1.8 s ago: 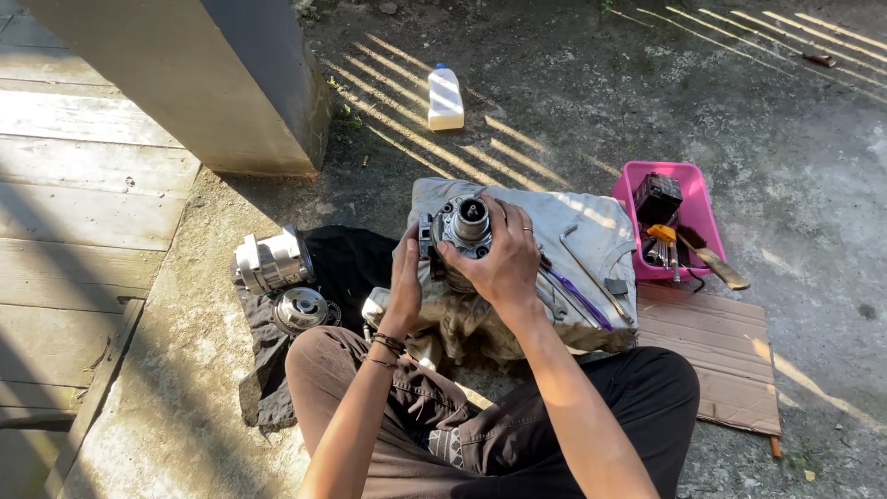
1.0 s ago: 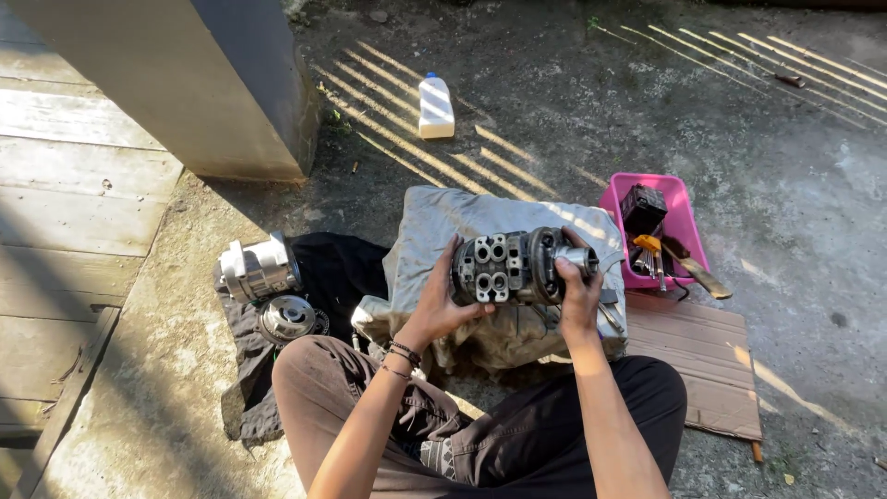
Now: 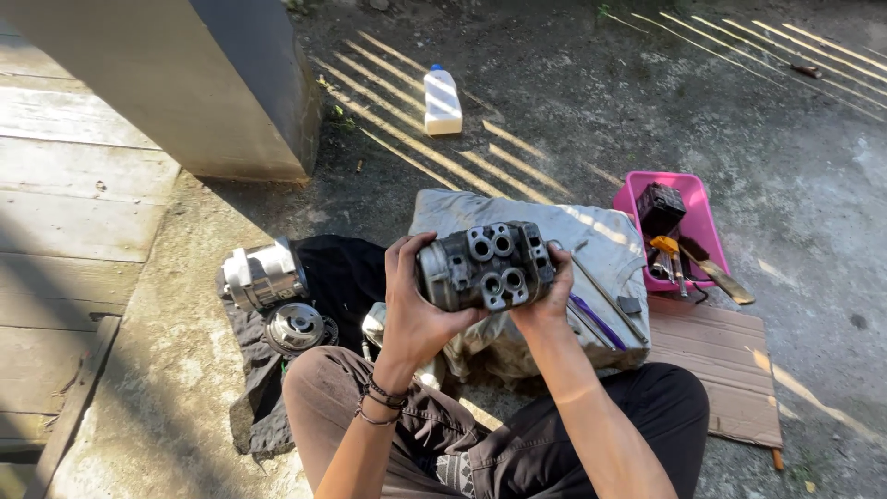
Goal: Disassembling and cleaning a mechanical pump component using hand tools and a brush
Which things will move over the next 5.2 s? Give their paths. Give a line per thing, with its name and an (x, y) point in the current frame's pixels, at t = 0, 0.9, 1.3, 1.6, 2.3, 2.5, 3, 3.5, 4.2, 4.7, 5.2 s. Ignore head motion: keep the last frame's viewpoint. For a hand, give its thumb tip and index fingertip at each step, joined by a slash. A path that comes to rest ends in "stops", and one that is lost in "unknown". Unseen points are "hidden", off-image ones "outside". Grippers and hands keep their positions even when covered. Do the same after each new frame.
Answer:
dark metal pump assembly: (485, 268) (461, 252) (489, 237) (511, 226) (502, 223) (501, 223) (531, 229) (533, 234) (545, 218) (544, 220) (539, 222)
left hand: (484, 312)/(436, 231) (475, 269)/(448, 192) (513, 251)/(502, 160) (552, 202)/(550, 168) (521, 173)/(537, 161) (520, 166)/(535, 157) (553, 177)/(560, 180) (548, 185)/(575, 177) (530, 172)/(549, 154) (523, 171)/(551, 155) (528, 193)/(550, 151)
right hand: (556, 247)/(534, 230) (498, 254)/(472, 248) (495, 255)/(475, 246) (493, 253)/(476, 243) (480, 252)/(467, 241) (480, 256)/(469, 246) (475, 261)/(471, 251) (488, 270)/(478, 255) (569, 305)/(574, 292) (555, 317)/(563, 301) (553, 317)/(560, 301)

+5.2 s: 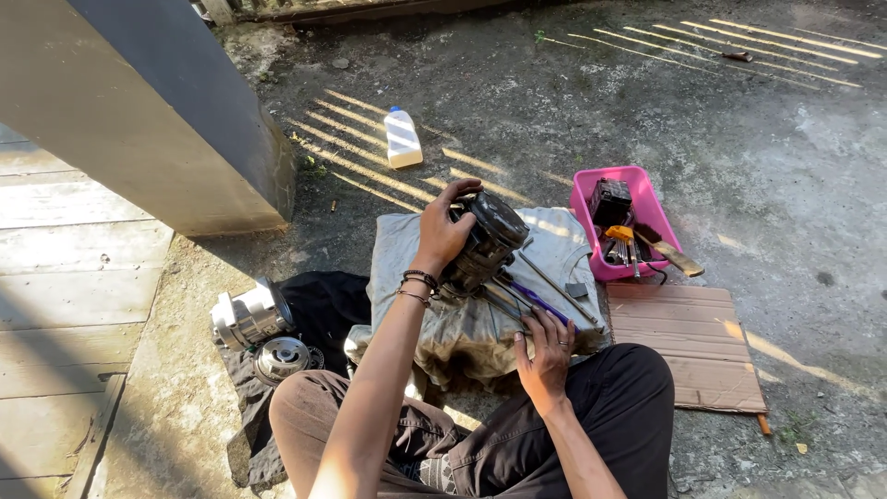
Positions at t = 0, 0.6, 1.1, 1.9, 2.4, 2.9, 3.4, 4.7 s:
purple toothbrush: (535, 299) (533, 299) (559, 276) (470, 242) (466, 239) (470, 239) (487, 238) (551, 281)
left hand: (468, 219)/(480, 180) (498, 267)/(453, 209) (496, 263)/(456, 216) (501, 274)/(454, 221) (500, 269)/(454, 217) stops
right hand: (518, 332)/(521, 316) (539, 315)/(543, 300) (582, 303)/(582, 304) (500, 251)/(505, 259) (504, 254)/(510, 267) (505, 251)/(513, 266) (514, 252)/(527, 266) (579, 305)/(573, 317)

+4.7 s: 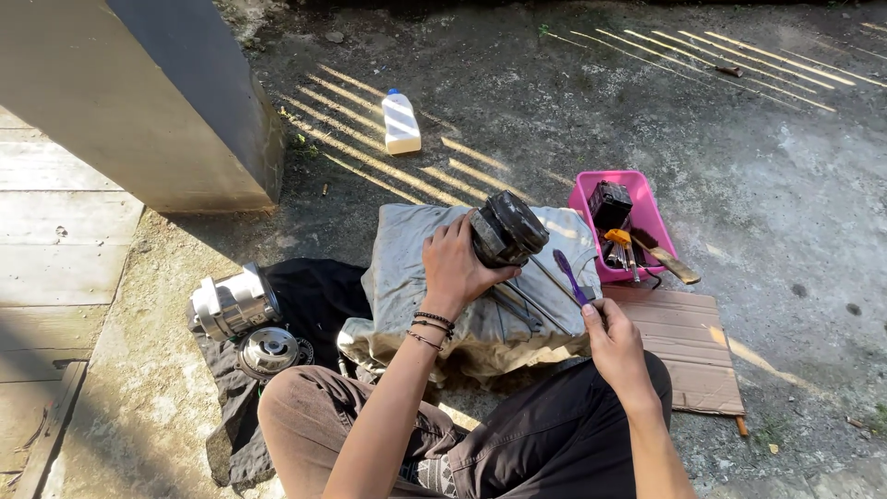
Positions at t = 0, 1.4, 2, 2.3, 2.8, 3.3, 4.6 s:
purple toothbrush: (572, 281) hidden (545, 302) stops
L-shaped metal socket wrench: (552, 279) (552, 279) (552, 279) (552, 279) (552, 279) (552, 279) (575, 257)
right hand: (590, 307)/(582, 319) (538, 260)/(558, 235) (502, 223)/(512, 201) (512, 232)/(515, 202) (523, 239)/(521, 203) (525, 231)/(526, 206) (584, 277)/(578, 277)

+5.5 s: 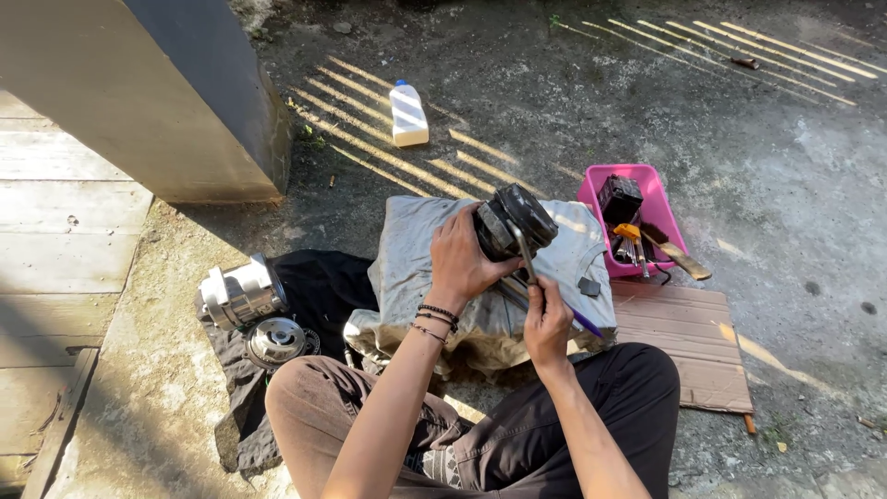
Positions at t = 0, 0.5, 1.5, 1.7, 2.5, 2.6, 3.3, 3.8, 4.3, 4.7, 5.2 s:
L-shaped metal socket wrench: (527, 259) (523, 251) (550, 257) (567, 251) (546, 255) (549, 262) (565, 258) (530, 256) (537, 247) (534, 249) (542, 258)
right hand: (540, 284)/(531, 277) (532, 273)/(520, 272) (546, 282)/(539, 280) (563, 278)/(549, 279) (549, 276)/(541, 270) (550, 287)/(547, 279) (553, 283)/(547, 280) (536, 277)/(529, 274) (536, 268)/(528, 267) (535, 273)/(529, 271) (538, 283)/(537, 278)

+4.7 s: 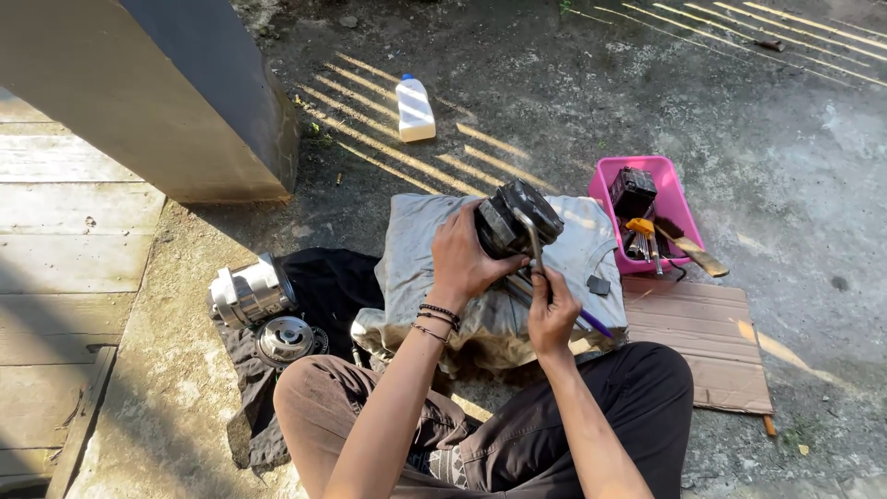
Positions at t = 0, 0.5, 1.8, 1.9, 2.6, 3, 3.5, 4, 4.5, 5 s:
L-shaped metal socket wrench: (535, 247) (543, 256) (523, 244) (535, 243) (536, 253) (553, 258) (551, 256) (566, 228) (512, 182) (528, 213)
right hand: (537, 271)/(530, 269) (540, 281)/(539, 276) (531, 268)/(526, 265) (535, 266)/(530, 265) (537, 274)/(534, 271) (551, 281)/(547, 276) (552, 279)/(545, 275) (587, 248)/(571, 222) (562, 211)/(528, 195) (570, 231)/(543, 229)

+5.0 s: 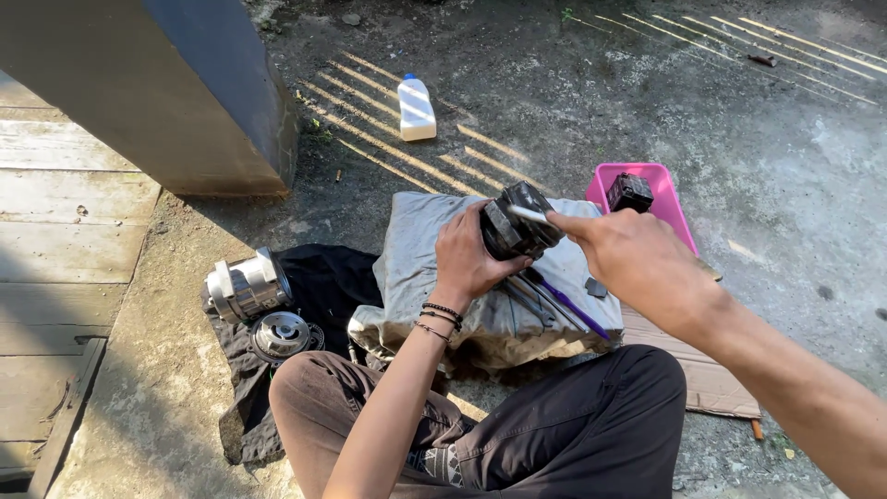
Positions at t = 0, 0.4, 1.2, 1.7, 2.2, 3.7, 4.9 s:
L-shaped metal socket wrench: (536, 216) (535, 205) (527, 175) (549, 224) (548, 209) (622, 238) hidden
right hand: (577, 237)/(550, 233) (575, 226)/(544, 217) (568, 207)/(538, 181) (584, 238)/(564, 239) (590, 232)/(563, 222) (625, 273)/(621, 258) (522, 231)/(529, 193)

